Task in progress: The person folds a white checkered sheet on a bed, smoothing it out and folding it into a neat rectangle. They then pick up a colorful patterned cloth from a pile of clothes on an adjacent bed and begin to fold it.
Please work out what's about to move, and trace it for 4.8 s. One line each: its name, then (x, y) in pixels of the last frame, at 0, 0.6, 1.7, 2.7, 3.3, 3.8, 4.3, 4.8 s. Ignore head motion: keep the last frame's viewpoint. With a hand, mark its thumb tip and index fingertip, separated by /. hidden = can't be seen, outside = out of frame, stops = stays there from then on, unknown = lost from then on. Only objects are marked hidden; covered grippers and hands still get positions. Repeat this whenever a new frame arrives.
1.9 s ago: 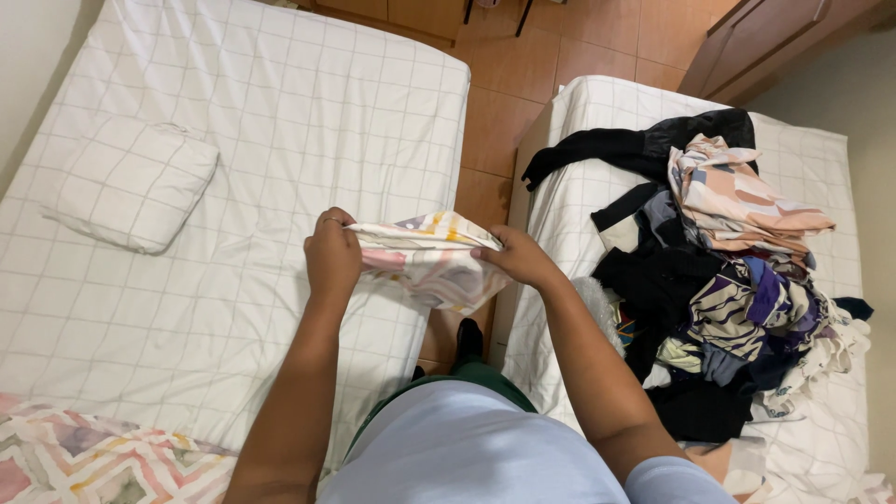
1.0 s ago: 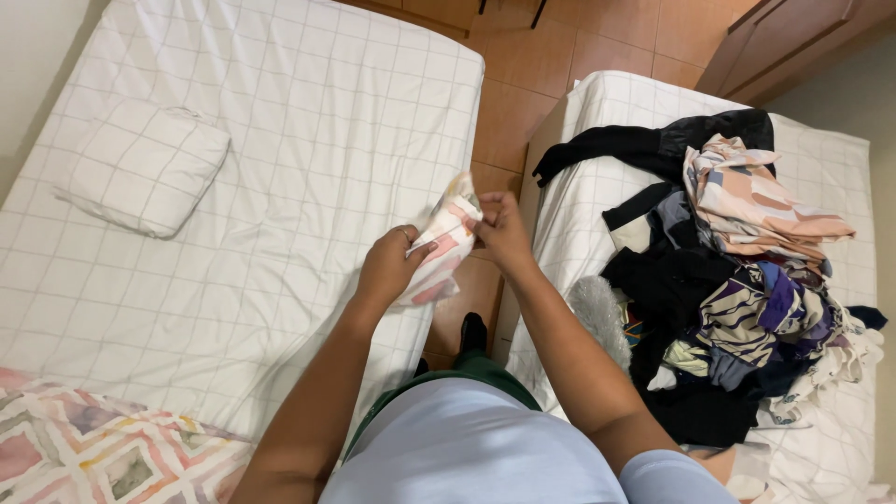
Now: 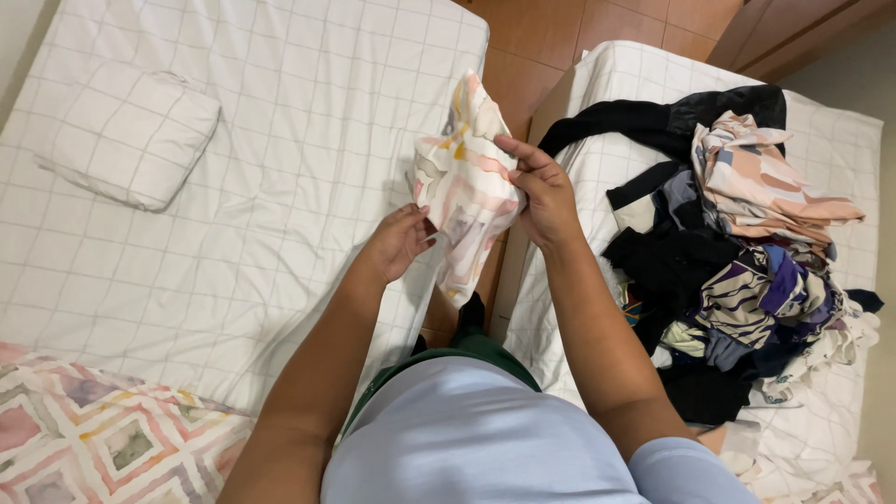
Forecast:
white pillowcase with pastel diamond pattern: (468, 189) (475, 233) (401, 190) (403, 68) (404, 157) (401, 162) (393, 173) (400, 111)
left hand: (423, 206)/(420, 213) (450, 237)/(473, 257) (336, 196)/(323, 178) (325, 113)/(319, 104) (364, 193)/(354, 192) (374, 197)/(357, 203) (349, 163)/(355, 161) (366, 102)/(365, 106)
right hand: (508, 175)/(500, 143) (512, 181)/(524, 126) (476, 175)/(474, 142) (490, 71)/(479, 57) (464, 148)/(464, 132) (447, 139)/(441, 107) (409, 157)/(407, 149) (422, 86)/(425, 88)

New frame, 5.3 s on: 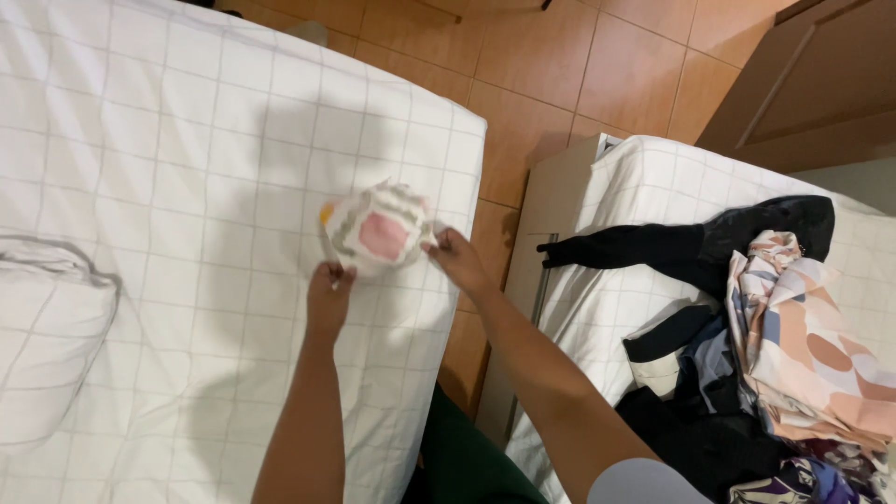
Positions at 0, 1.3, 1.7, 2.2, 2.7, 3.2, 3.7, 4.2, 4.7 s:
white pillowcase with pastel diamond pattern: (378, 231) outside outside stops
peach and blue patterned cloth: (805, 343) (805, 343) (805, 343) (805, 343) (805, 343) (781, 315) (814, 355) (809, 404) (721, 383)
left hand: (351, 267)/(343, 270) outside (176, 378)/(111, 370) (467, 421)/(455, 371) (580, 426)/(583, 382) (608, 407)/(606, 369) (613, 399)/(613, 363) (710, 417)/(750, 401) (648, 441)/(655, 415)
right hand: (423, 245)/(437, 246) (56, 244)/(6, 231) (320, 317)/(313, 291) (547, 383)/(560, 364) (684, 385)/(703, 376) (740, 343)/(766, 350) (803, 407)/(811, 417) (755, 440)/(764, 450) (680, 401)/(683, 393)

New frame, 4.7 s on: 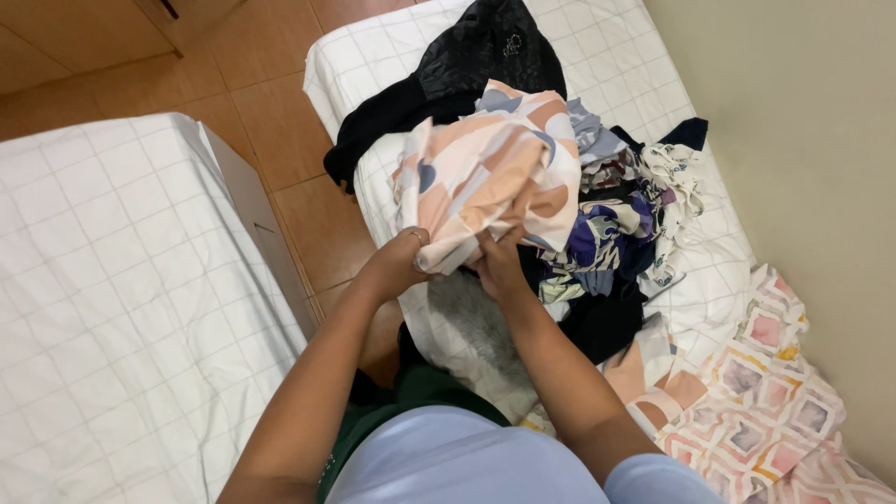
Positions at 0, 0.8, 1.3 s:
peach and blue patterned cloth: (476, 189) (273, 313) (112, 419)
peach and blue patterned cloth: (543, 126) (510, 201) (510, 201)
left hand: (439, 277)/(428, 252) (250, 318)/(271, 315) (11, 474)/(25, 453)
right hand: (482, 228)/(497, 220) (326, 305)/(324, 298) (154, 350)/(153, 333)

